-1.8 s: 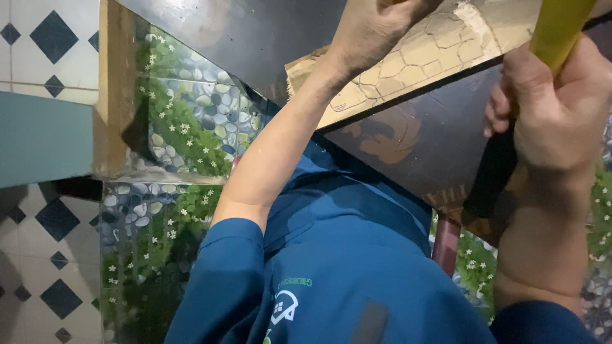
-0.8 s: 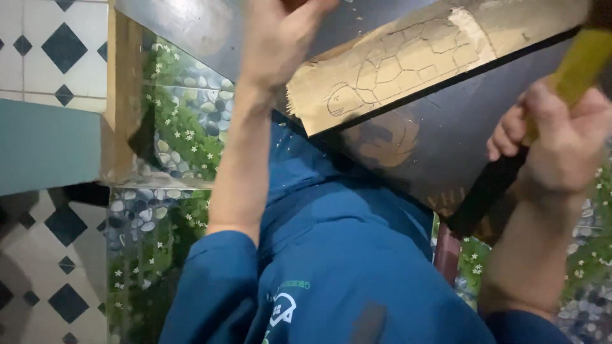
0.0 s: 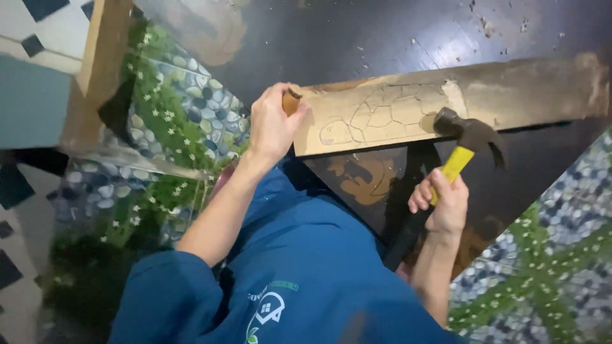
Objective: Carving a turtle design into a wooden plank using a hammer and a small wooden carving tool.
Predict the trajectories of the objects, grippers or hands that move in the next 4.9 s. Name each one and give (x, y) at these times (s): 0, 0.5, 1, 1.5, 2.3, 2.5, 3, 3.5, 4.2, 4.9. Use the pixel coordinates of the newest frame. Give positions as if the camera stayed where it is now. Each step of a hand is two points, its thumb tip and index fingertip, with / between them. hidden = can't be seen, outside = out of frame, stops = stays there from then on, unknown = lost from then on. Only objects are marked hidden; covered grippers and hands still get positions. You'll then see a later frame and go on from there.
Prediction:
claw hammer with yellow and black handle: (447, 177) (443, 162) (444, 162) (445, 160) (443, 169) (460, 177) (460, 181) (459, 179) (463, 176) (472, 175)
wooden-handled carving chisel: (290, 103) (309, 41) (322, 134) (324, 165) (311, 145) (310, 147) (360, 137) (382, 149) (385, 8) outside
left hand: (304, 103)/(296, 94) (319, 50)/(307, 55) (357, 134)/(351, 81) (355, 168)/(357, 138) (329, 149)/(313, 150) (328, 152)/(316, 150) (372, 147)/(375, 89) (384, 158)/(409, 106) (433, 18)/outside outside
right hand: (433, 170)/(436, 181) (430, 162)/(429, 171) (429, 163)/(429, 174) (429, 162)/(428, 169) (426, 166)/(428, 171) (445, 171)/(448, 175) (447, 172)/(449, 177) (445, 171)/(445, 177) (454, 171)/(447, 172) (463, 172)/(453, 177)

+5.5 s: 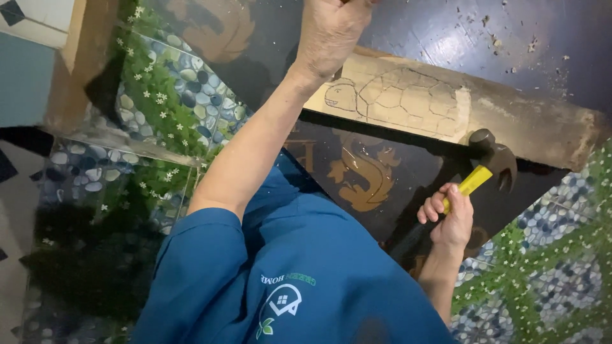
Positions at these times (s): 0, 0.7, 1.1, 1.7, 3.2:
claw hammer with yellow and black handle: (462, 190) (462, 190) (461, 189) (498, 158) (517, 110)
wooden-handled carving chisel: (342, 29) (343, 39) (345, 40) (385, 10) (346, 25)
left hand: outside/(350, 14) outside/(340, 17) outside/(344, 19) (430, 11)/(423, 5) outside/(363, 22)
right hand: (453, 186)/(443, 191) (452, 185)/(443, 191) (451, 185)/(443, 190) (487, 155)/(475, 162) (498, 104)/(494, 126)

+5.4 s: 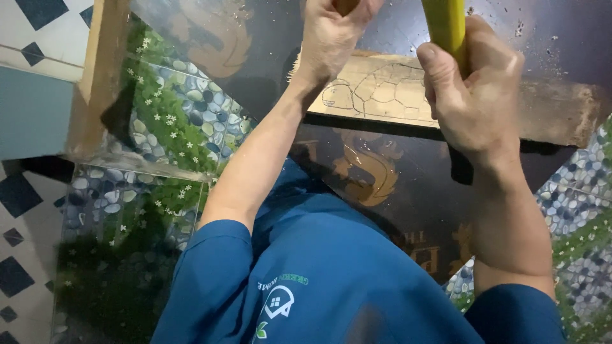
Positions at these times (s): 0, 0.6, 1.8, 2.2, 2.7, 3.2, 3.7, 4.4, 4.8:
claw hammer with yellow and black handle: (449, 48) (496, 26) (495, 68) (492, 69) (495, 49) (438, 36) (495, 63) (486, 68) (471, 67)
wooden-handled carving chisel: (342, 11) (354, 11) (326, 19) (329, 19) (340, 23) (338, 17) (320, 30) (320, 32) (320, 25)
left hand: outside/(376, 6) outside/(379, 14) outside/(339, 26) outside/(348, 22) (371, 3)/(355, 29) (368, 0)/(349, 28) outside/(330, 37) (342, 2)/(327, 37) (352, 7)/(349, 21)
right hand: (422, 45)/(437, 60) (459, 21)/(461, 13) (469, 64)/(473, 84) (465, 67)/(470, 91) (461, 47)/(460, 44) (416, 51)/(423, 50) (468, 63)/(470, 75) (458, 71)/(462, 88) (445, 67)/(454, 84)

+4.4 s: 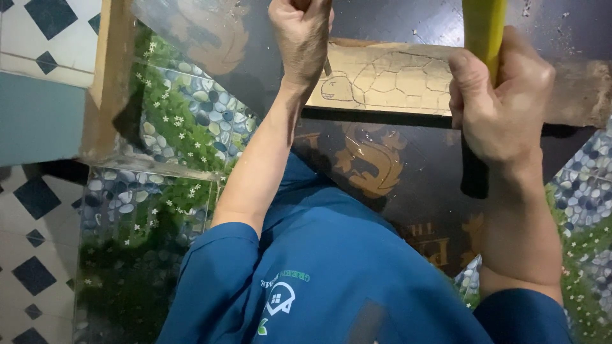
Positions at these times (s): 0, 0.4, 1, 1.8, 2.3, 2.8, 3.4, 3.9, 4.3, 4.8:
claw hammer with yellow and black handle: (483, 48) (467, 47) outside (425, 137) (430, 133) (429, 133) (427, 133) (428, 131) (428, 130) (456, 105)
wooden-handled carving chisel: (310, 21) (310, 14) outside (261, 47) (285, 74) (286, 57) outside outside outside outside
left hand: outside/(318, 25) outside/(339, 8) outside/(336, 11) (279, 47)/(275, 51) (300, 72)/(296, 78) (301, 61)/(298, 65) outside outside outside outside
right hand: (453, 52)/(460, 71) (439, 49)/(451, 67) (434, 19)/(460, 39) (412, 139)/(416, 151) (421, 132)/(421, 145) (420, 132)/(416, 140) (421, 133)/(413, 144) (418, 133)/(413, 147) (418, 135)/(413, 148) (443, 106)/(440, 120)

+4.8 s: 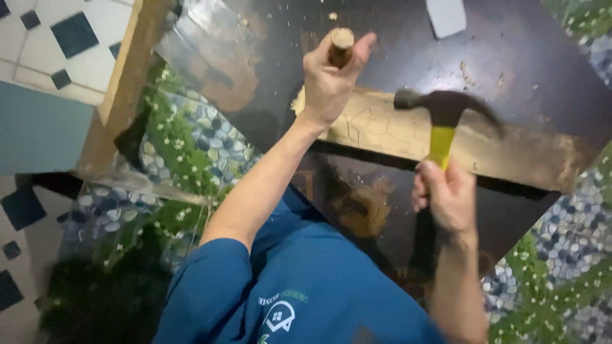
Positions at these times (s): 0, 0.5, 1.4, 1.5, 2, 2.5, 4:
claw hammer with yellow and black handle: (438, 161) (517, 36) (464, 165) (462, 168) (452, 170) (484, 131) (453, 161)
left hand: (371, 47)/(351, 65) (374, 47)/(354, 70) (356, 44)/(355, 50) (360, 47)/(357, 51) (367, 47)/(367, 52) (373, 50)/(362, 64) (377, 59)/(371, 64)
right hand: (426, 161)/(424, 173) (479, 68)/(481, 71) (448, 166)/(448, 184) (447, 169)/(445, 183) (437, 171)/(436, 183) (461, 135)/(455, 149) (437, 159)/(435, 175)

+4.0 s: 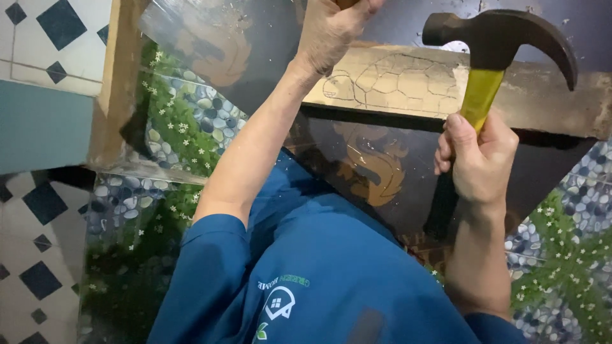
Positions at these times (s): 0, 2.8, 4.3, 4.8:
claw hammer with yellow and black handle: (472, 115) (476, 84) stops
left hand: (379, 1)/(372, 9) (386, 8)/(391, 11) unknown
right hand: (454, 114)/(452, 133) (453, 80)/(451, 103) (457, 80)/(457, 106) (456, 83)/(456, 106)

